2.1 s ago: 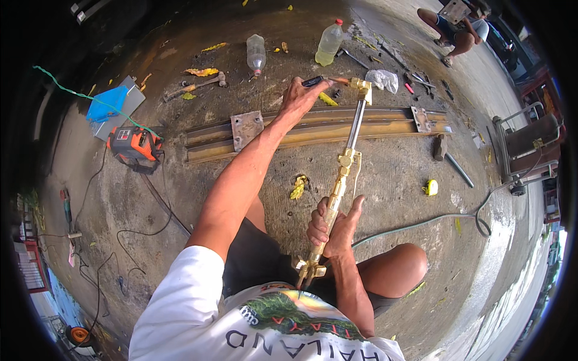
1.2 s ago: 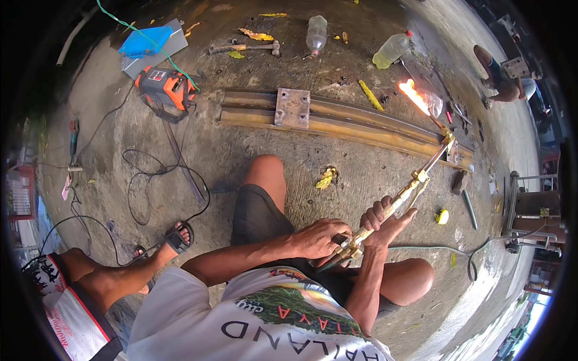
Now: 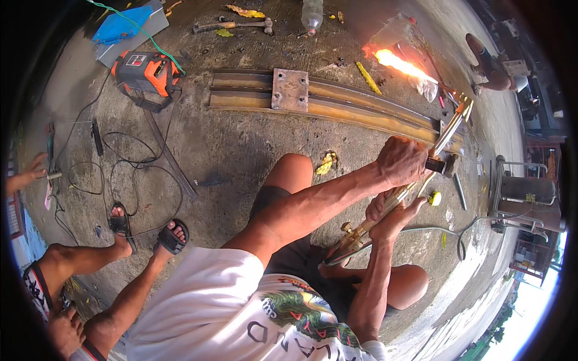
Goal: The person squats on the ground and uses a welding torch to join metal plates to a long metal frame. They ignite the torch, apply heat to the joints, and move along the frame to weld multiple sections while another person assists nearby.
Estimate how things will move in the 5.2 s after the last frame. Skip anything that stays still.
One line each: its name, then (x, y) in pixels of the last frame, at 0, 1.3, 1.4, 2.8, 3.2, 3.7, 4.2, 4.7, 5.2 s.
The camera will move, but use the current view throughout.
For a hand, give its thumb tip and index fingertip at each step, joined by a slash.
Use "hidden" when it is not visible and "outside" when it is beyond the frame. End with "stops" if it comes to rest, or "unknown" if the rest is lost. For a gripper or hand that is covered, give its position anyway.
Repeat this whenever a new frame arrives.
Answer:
brass gas torch: (426, 162) (371, 96) (354, 107) (301, 161) stops
small dark lighter: (435, 165) (324, 96) (309, 118) (289, 156) (271, 144) (287, 155) stops
left hand: (433, 158)/(413, 158) (346, 94)/(358, 103) (333, 108)/(344, 110) (295, 160)/(286, 169) (262, 141)/(240, 125) (296, 156)/(277, 156) (291, 160)/(280, 162) stops
right hand: (426, 200)/(388, 198) (387, 134)/(369, 136) (375, 146)/(363, 136) (309, 182)/(282, 199) stops

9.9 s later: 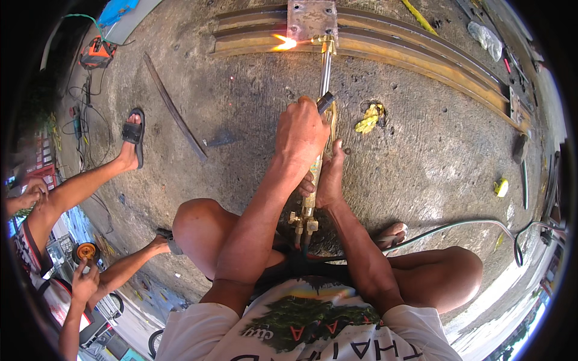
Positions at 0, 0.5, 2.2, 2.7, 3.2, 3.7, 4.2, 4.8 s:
small dark lighter: (324, 102) (326, 102) (337, 112) (333, 106) stops

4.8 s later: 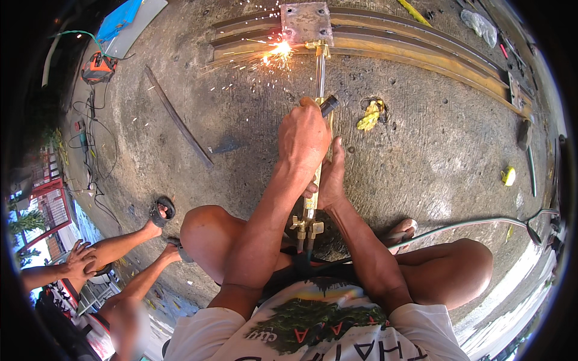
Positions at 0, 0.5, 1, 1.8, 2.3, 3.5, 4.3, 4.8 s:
brass gas torch: (322, 109) (322, 110) (322, 109) (323, 109) (324, 109) (327, 111) (388, 59) outside
small dark lighter: (328, 105) (328, 105) (328, 104) (328, 105) (329, 105) (327, 104) (337, 90) (385, 125)
left hand: (319, 119)/(308, 116) (318, 120)/(308, 116) (317, 119)/(307, 115) (317, 119)/(308, 117) (319, 119)/(308, 116) (322, 118)/(308, 113) (334, 97)/(328, 84) (375, 132)/(365, 128)
right hand: (343, 139)/(305, 159) (343, 139)/(306, 160) (342, 139)/(305, 161) (343, 139)/(305, 160) (344, 139)/(306, 159) (343, 138)/(303, 156) (431, 113)/(360, 118) (542, 93)/(431, 72)

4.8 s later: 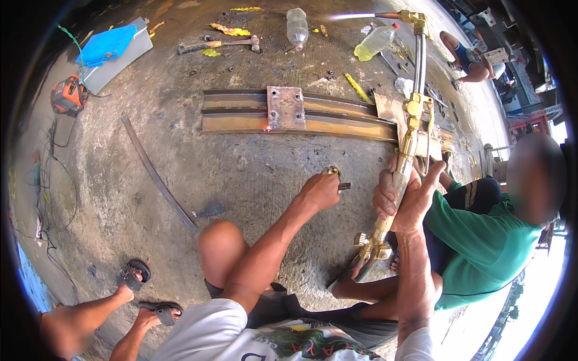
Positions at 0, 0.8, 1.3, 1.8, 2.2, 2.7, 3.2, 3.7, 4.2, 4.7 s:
brass gas torch: (414, 117) (403, 109) (349, 87) (319, 69) (316, 65) (327, 60) (352, 66) (354, 65) (359, 66) (365, 67)
small dark lighter: (343, 187) (315, 204) hidden hidden hidden hidden hidden hidden hidden hidden
left hand: (337, 193)/(328, 190) (314, 211)/(305, 205) (328, 213)/(330, 201) (347, 174)/(337, 175) (340, 199)/(333, 191) (351, 187)/(346, 173) (355, 176)/(355, 157) (348, 154)/(352, 128) (337, 149)/(339, 114) (342, 149)/(344, 117)
right hand: (447, 165)/(393, 169) (437, 146)/(383, 154) (362, 104)/(326, 134) (324, 84)/(309, 118) (323, 78)/(304, 107) (333, 71)/(317, 97) (360, 75)/(344, 96) (358, 77)/(342, 96) (362, 80)/(347, 99) (366, 78)/(350, 97)

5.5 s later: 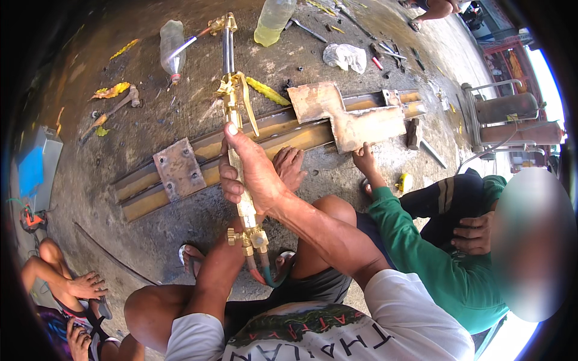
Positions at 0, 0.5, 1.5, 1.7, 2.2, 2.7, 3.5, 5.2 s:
brass gas torch: (231, 97) (238, 96) (236, 94) (238, 94) (237, 94) (256, 97) (257, 99) (374, 128)
left hand: (303, 174)/(300, 151) (312, 177)/(310, 156) (313, 175)/(310, 157) (314, 176)/(311, 158) (315, 176)/(311, 157) (317, 146)/(308, 134) (235, 123)/(269, 120) (269, 98)/(277, 82)
right hand: (232, 124)/(224, 151) (237, 123)/(231, 148) (235, 124)/(228, 150) (235, 124)/(230, 151) (235, 125)/(231, 152) (252, 130)/(245, 153) (268, 129)/(259, 146) (414, 187)/(341, 183)

